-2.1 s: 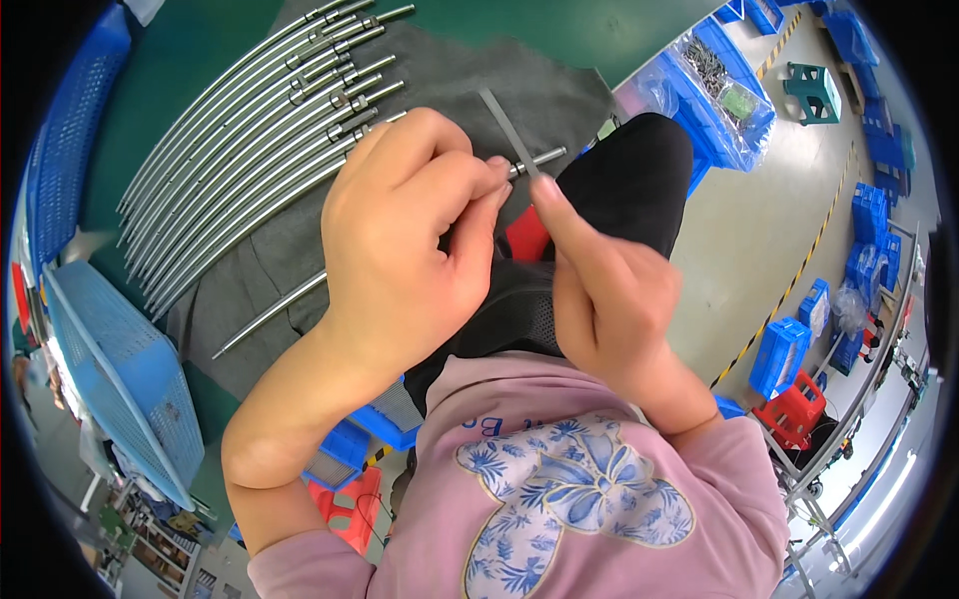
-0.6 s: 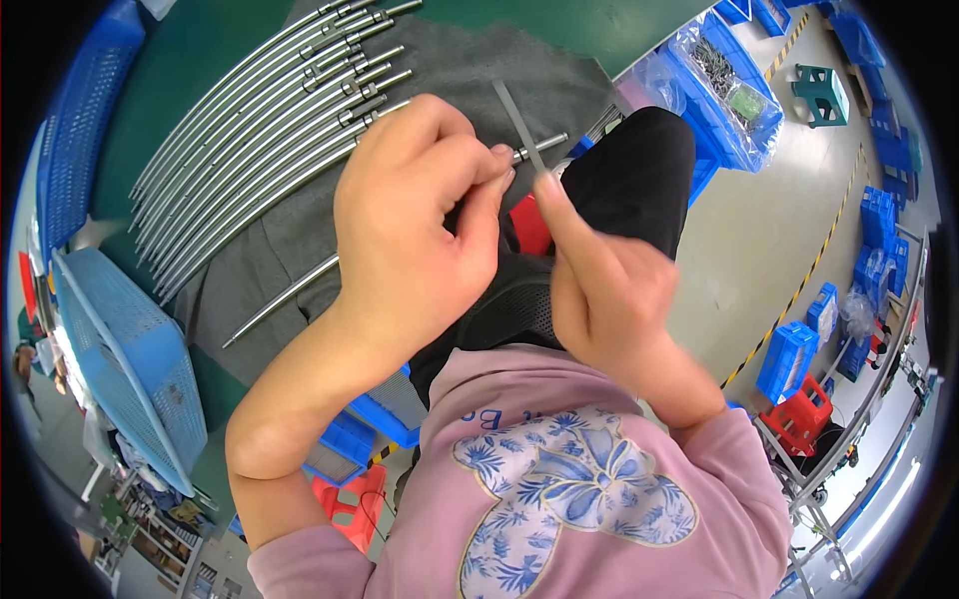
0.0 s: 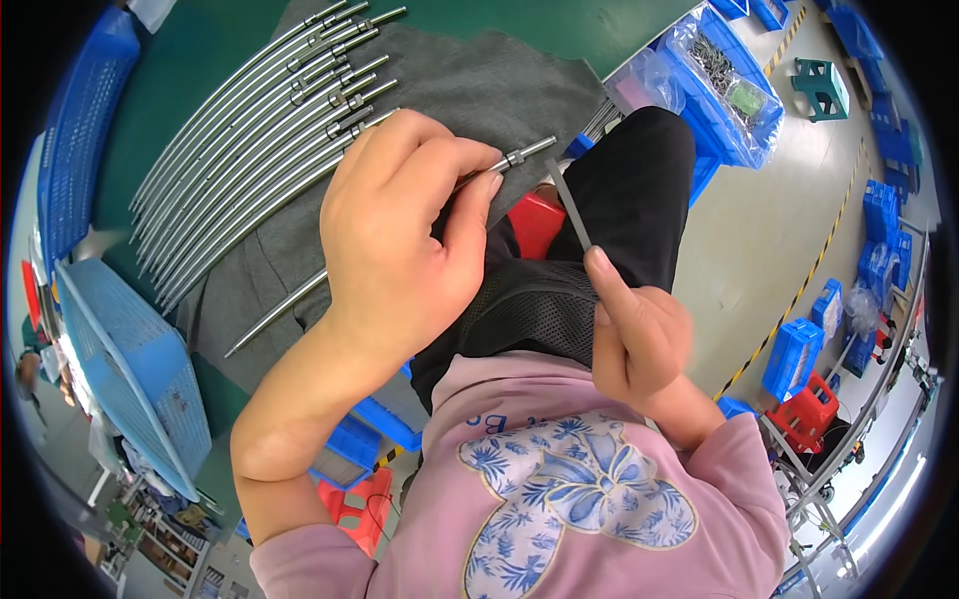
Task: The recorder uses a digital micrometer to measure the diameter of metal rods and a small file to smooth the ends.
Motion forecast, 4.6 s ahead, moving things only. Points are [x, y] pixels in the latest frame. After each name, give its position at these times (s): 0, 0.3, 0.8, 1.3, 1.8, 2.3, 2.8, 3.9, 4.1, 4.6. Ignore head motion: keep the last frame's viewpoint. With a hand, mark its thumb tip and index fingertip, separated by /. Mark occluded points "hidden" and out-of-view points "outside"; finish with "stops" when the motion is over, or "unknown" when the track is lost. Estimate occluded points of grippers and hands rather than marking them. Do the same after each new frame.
small flat metal file: [571, 207] [543, 197] [513, 136] [524, 153] [525, 166] [501, 121] [580, 232] [543, 189] [513, 126] [516, 123]
left hand: [470, 172]/[476, 160] [478, 185]/[480, 173] [478, 185]/[485, 174] [483, 192]/[492, 173] [477, 191]/[485, 172] [475, 179]/[477, 166] [469, 195]/[485, 170] [486, 188]/[496, 160] [483, 180]/[496, 160] [485, 180]/[498, 157]
right hand: [607, 311]/[592, 253] [588, 302]/[572, 242] [558, 252]/[533, 188] [552, 250]/[532, 197] [550, 247]/[528, 200] [541, 228]/[517, 176] [597, 306]/[587, 266] [579, 287]/[560, 229] [558, 255]/[534, 189] [561, 243]/[535, 179]

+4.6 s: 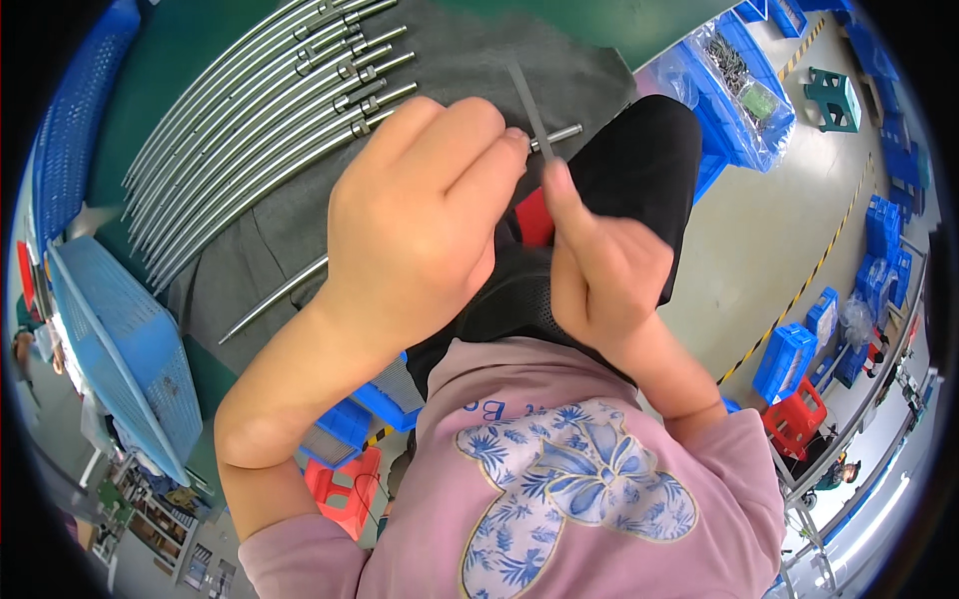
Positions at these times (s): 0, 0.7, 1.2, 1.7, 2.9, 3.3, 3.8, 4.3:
small flat metal file: [530, 109] [545, 145] [535, 97] [538, 110] [564, 200] [546, 174] [515, 85] [548, 170]
right hand: [568, 235]/[548, 169] [568, 248]/[552, 195] [561, 220]/[544, 167] [571, 225]/[551, 166] [582, 288]/[579, 238] [577, 278]/[564, 221] [561, 222]/[542, 146] [587, 273]/[571, 218]

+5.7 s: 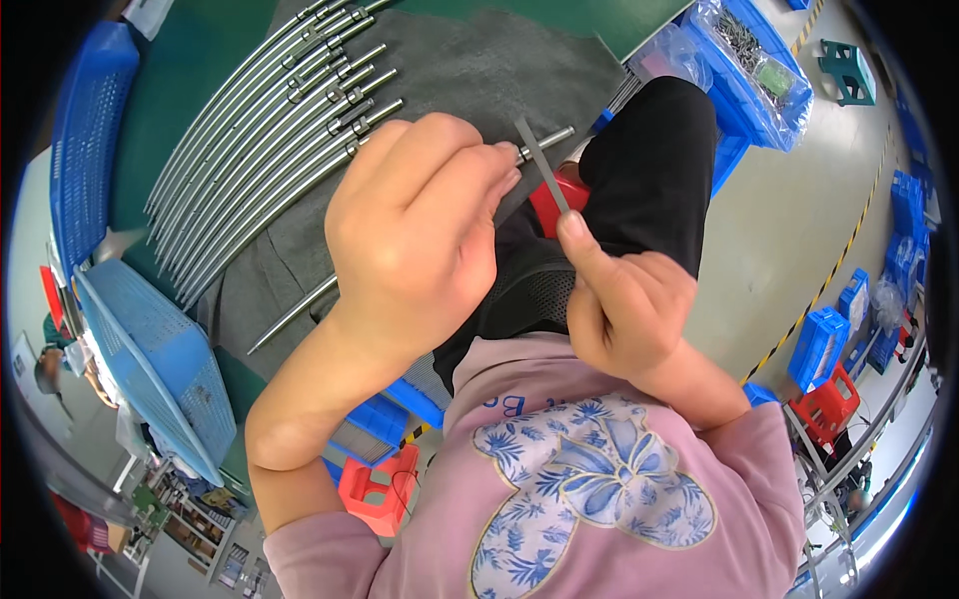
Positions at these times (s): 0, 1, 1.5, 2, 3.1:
small flat metal file: [542, 165] [562, 236] [562, 217] [562, 216] [562, 195]
left hand: [487, 173]/[501, 155] [477, 186]/[490, 165] [478, 192]/[493, 159] [482, 191]/[493, 161] [500, 186]/[496, 176]
right hand: [593, 262]/[570, 205] [607, 301]/[587, 263] [598, 294]/[587, 252] [600, 295]/[586, 253] [604, 295]/[589, 242]

